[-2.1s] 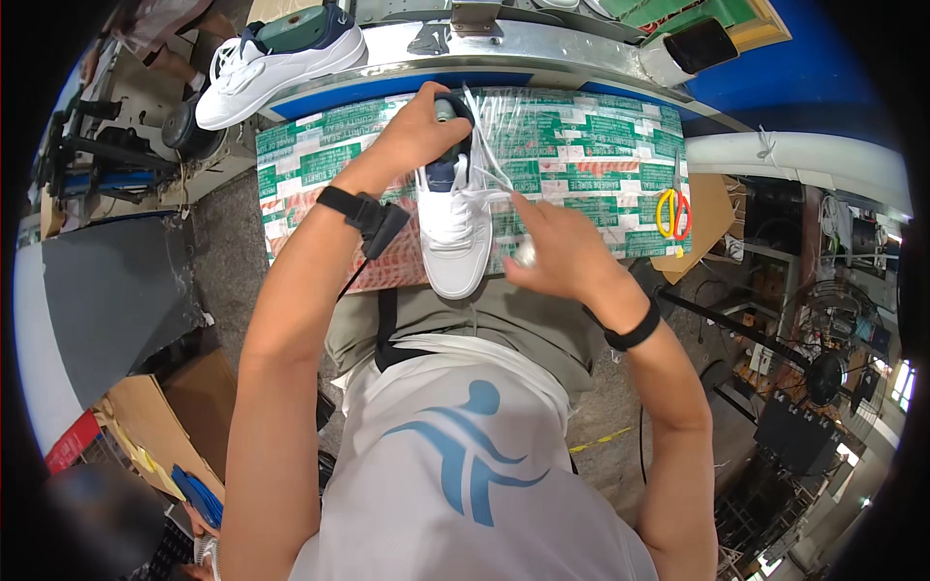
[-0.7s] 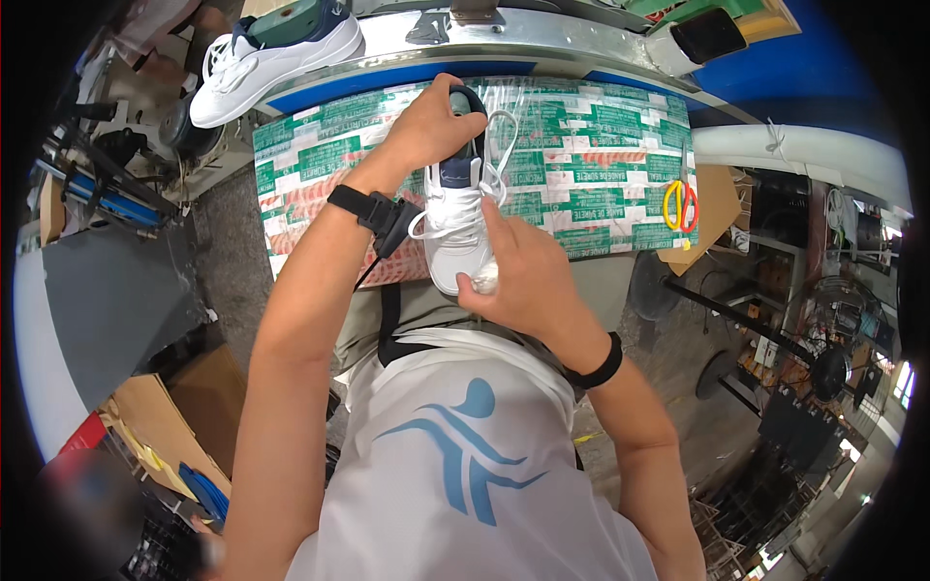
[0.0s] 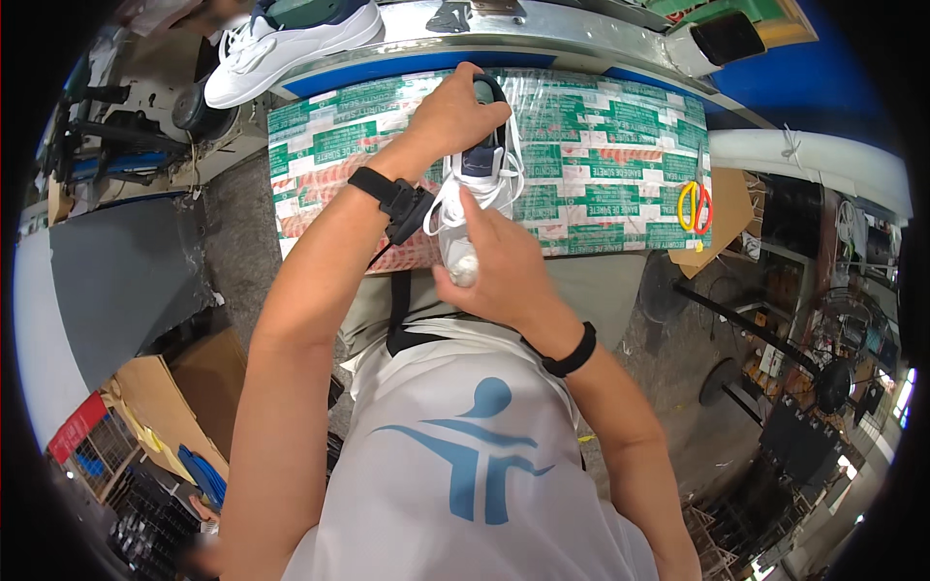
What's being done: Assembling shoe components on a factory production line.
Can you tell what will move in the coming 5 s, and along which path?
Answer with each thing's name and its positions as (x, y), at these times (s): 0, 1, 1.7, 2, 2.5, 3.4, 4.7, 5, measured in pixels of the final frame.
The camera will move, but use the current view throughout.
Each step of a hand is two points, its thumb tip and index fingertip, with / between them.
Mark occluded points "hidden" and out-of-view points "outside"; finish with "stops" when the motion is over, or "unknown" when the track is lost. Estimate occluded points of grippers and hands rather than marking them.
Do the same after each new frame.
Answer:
white sneaker on green last: (474, 182) (473, 188) (465, 193) (446, 181) outside outside outside hidden
white sneaker on green last: hidden hidden outside outside outside outside (477, 153) (480, 148)
lace hook with white wrapped handle: (462, 264) (488, 328) (500, 277) (490, 254) (517, 205) (489, 215) (482, 232) (480, 224)
left hand: (501, 109)/(477, 78) (500, 115)/(476, 85) (476, 112)/(455, 82) (429, 180)/(423, 159) outside outside (476, 82)/(452, 73) (506, 95)/(465, 68)
right hand: (446, 269)/(463, 186) (459, 328)/(479, 243) (471, 277)/(504, 198) (462, 258)/(481, 212) (501, 206)/(515, 166) (475, 212)/(492, 191) (464, 237)/(473, 160) (445, 248)/(456, 181)

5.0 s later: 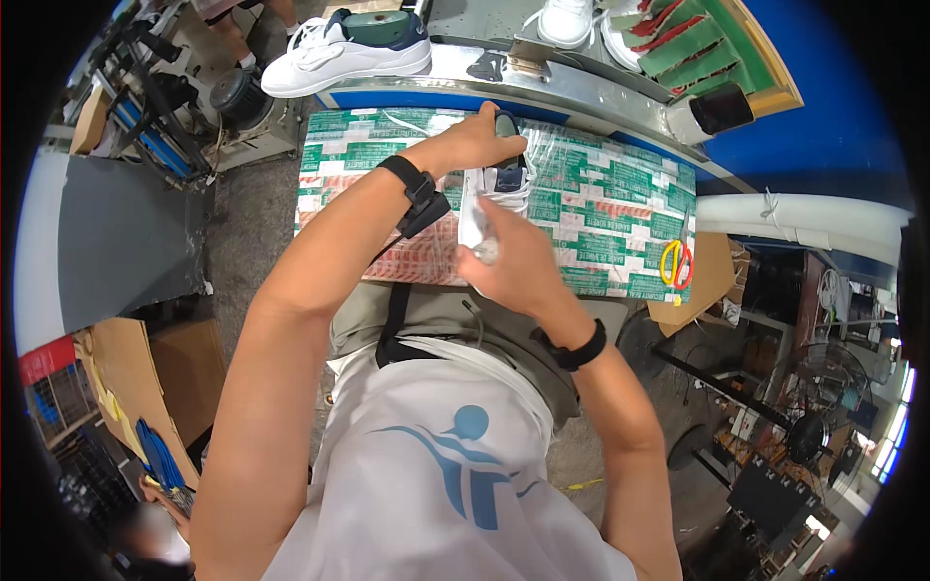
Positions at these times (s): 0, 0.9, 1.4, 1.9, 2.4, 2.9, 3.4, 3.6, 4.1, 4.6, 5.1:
white sneaker on green last: (496, 186) (481, 214) (487, 214) (490, 221) (493, 222) (492, 223) (490, 225) (491, 225) (492, 226) (490, 228) (477, 211)
lace hook with white wrapped handle: (487, 248) (562, 322) (524, 270) (540, 283) (529, 299) (495, 308) (496, 348) (514, 340) (473, 305) (494, 308) (492, 308)
left hand: (527, 144)/(494, 115) (510, 154)/(498, 121) (525, 158)/(496, 118) (533, 174)/(518, 136) (534, 174)/(517, 135) (535, 176)/(514, 135) (534, 175)/(515, 133) (532, 174)/(514, 133) (531, 176)/(515, 134) (532, 176)/(510, 130) (501, 157)/(499, 127)
right hand: (453, 263)/(472, 208) (545, 325)/(560, 253) (497, 277)/(528, 211) (512, 287)/(545, 223) (509, 304)/(531, 236) (469, 309)/(503, 231) (467, 349)/(502, 275) (490, 350)/(525, 273) (458, 304)/(485, 235) (479, 312)/(492, 274) (464, 304)/(490, 270)

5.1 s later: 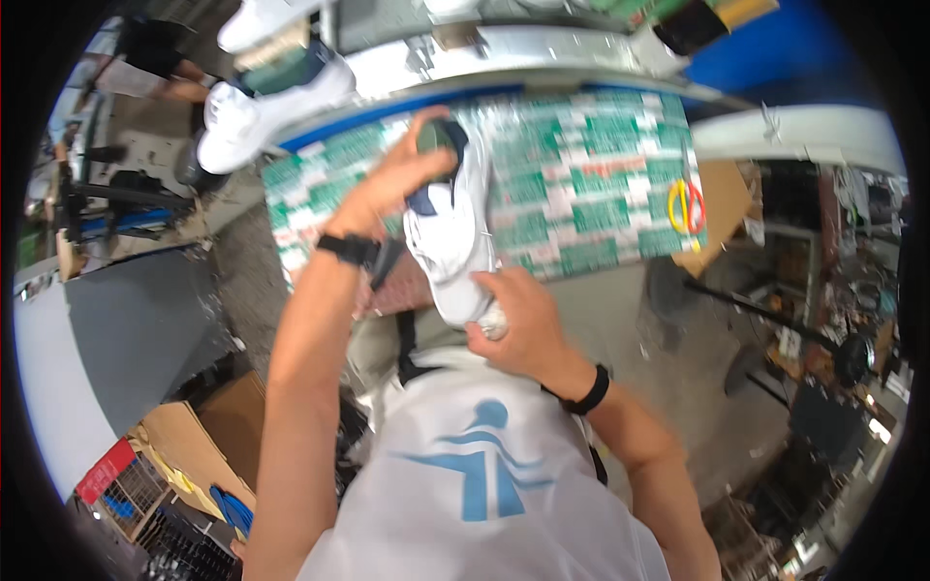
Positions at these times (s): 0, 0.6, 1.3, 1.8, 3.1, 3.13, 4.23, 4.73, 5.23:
white sneaker on green last: (450, 221) (400, 218) (286, 42) (276, 50) (276, 50) (276, 50) hidden hidden hidden
white sneaker on green last: hidden outside outside outside (465, 194) (465, 194) (466, 220) stops
lace hook with white wrapped handle: (493, 320) (494, 244) (507, 230) (501, 235) (463, 282) (461, 282) (520, 307) (512, 274) (527, 356)
left hand: (453, 161)/(444, 124) (390, 221)/(378, 198) (277, 32)/outside outside (354, 178)/(332, 163) (355, 170)/(329, 150) (479, 148)/(438, 120) (462, 151)/(433, 120) (477, 148)/(436, 119)
right hand: (465, 323)/(479, 282) (474, 252)/(482, 208) (493, 228)/(506, 209) (486, 234)/(501, 217) (454, 285)/(456, 209) (453, 280)/(453, 205) (507, 314)/(506, 229) (496, 285)/(494, 209) (505, 383)/(496, 291)

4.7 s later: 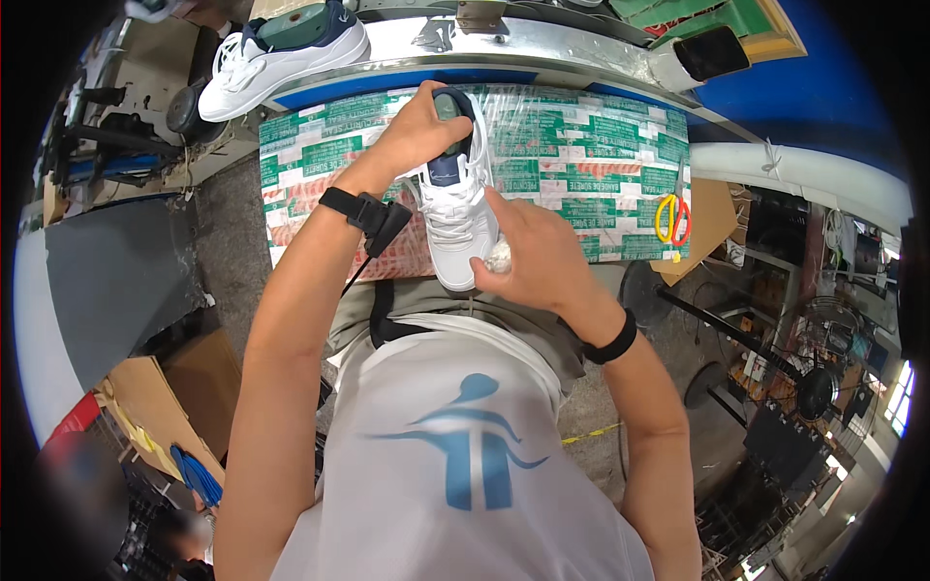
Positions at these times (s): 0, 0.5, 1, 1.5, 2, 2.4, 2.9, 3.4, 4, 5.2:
white sneaker on green last: (455, 196) (463, 194) (466, 188) (459, 196) (465, 200) (478, 205) (476, 203) (470, 202) (424, 201) outside
lace hook with white wrapped handle: (498, 256) (503, 338) (434, 268) (478, 272) (464, 291) (496, 332) (447, 300) (491, 315) (475, 248) (492, 201)
left hand: (467, 126)/(441, 91) (482, 126)/(445, 90) (486, 125)/(444, 92) (484, 125)/(449, 89) (494, 136)/(470, 99) (496, 136)/(462, 100) (500, 134)/(458, 99) (496, 137)/(462, 102) (391, 175)/(378, 156) outside
right hand: (481, 264)/(490, 188) (478, 363)/(481, 270) (415, 269)/(440, 188) (464, 272)/(479, 192) (449, 287)/(472, 209) (478, 333)/(500, 254) (424, 303)/(457, 220) (477, 321)/(495, 242) (453, 254)/(460, 228) (477, 196)/(495, 179)

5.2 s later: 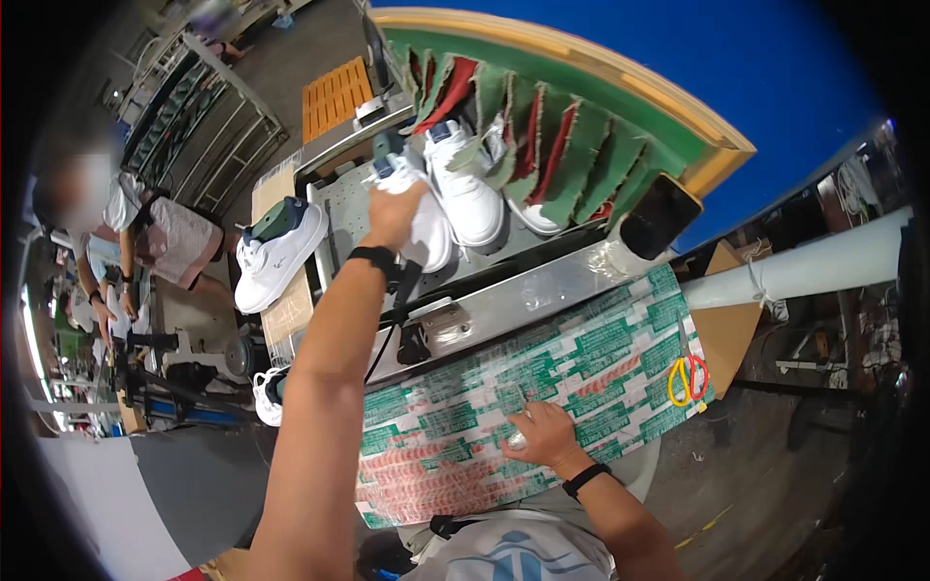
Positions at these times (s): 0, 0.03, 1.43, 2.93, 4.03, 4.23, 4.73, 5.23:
white sneaker on green last: (413, 206) (404, 214) (474, 472) (489, 459) (491, 453) stops
lace hook with white wrapped handle: (517, 439) (515, 440) (499, 508) (531, 500) (507, 551) (516, 531) (529, 539) (533, 518)
left hand: (415, 185)/(398, 192) (406, 186)/(396, 192) (476, 407)/(454, 364) (487, 394)/(450, 362) stops
right hand: (504, 439)/(514, 421) (503, 441)/(512, 423) (490, 505)/(482, 463) (514, 508)/(513, 455) (490, 555)/(486, 505) (504, 531)/(498, 484) (511, 545)/(505, 496) (519, 522)/(516, 476)

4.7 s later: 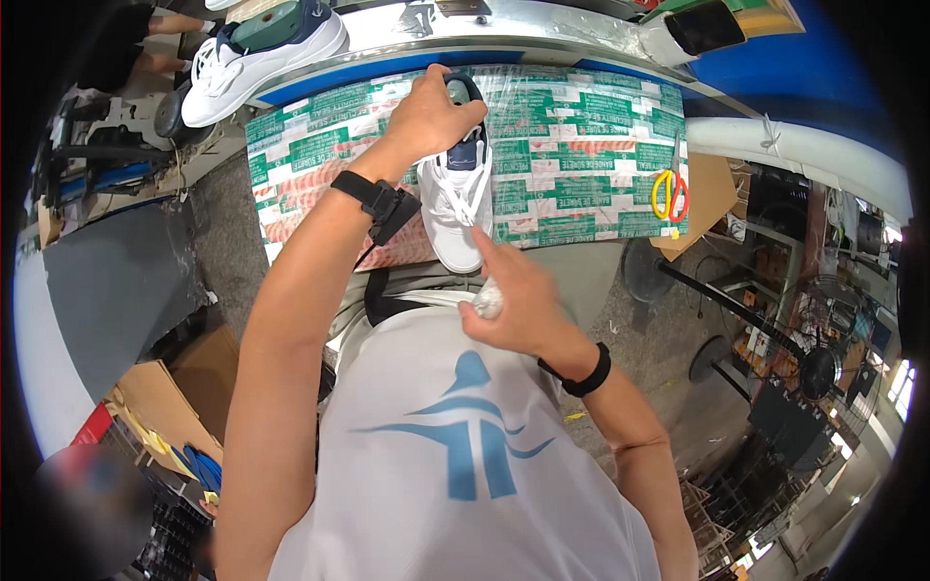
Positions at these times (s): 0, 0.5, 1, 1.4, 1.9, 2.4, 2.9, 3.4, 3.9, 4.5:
white sneaker on green last: (456, 179) (458, 179) (440, 176) (414, 153) outside outside stops
white sneaker on green last: outside outside outside outside outside outside outside (422, 80) (442, 169) (442, 173)
lace hook with white wrapped handle: (488, 299) (496, 273) (482, 225) (489, 199) (503, 178) (498, 184) (491, 183) (499, 171) (492, 228) (589, 181)
left hand: (478, 110)/(439, 76) (478, 110)/(440, 78) (411, 115)/(417, 118) (411, 151)/(390, 128) outside outside outside (418, 115)/(390, 82) (406, 172)/(402, 172) (366, 111)/(361, 92)
right hand: (459, 308)/(474, 226) (473, 279)/(493, 203) (458, 229)/(479, 187) (466, 201)/(478, 164) (490, 173)/(505, 150) (487, 176)/(502, 158) (479, 177)/(497, 163) (485, 167)/(502, 153) (467, 230)/(478, 196) (557, 167)/(580, 148)

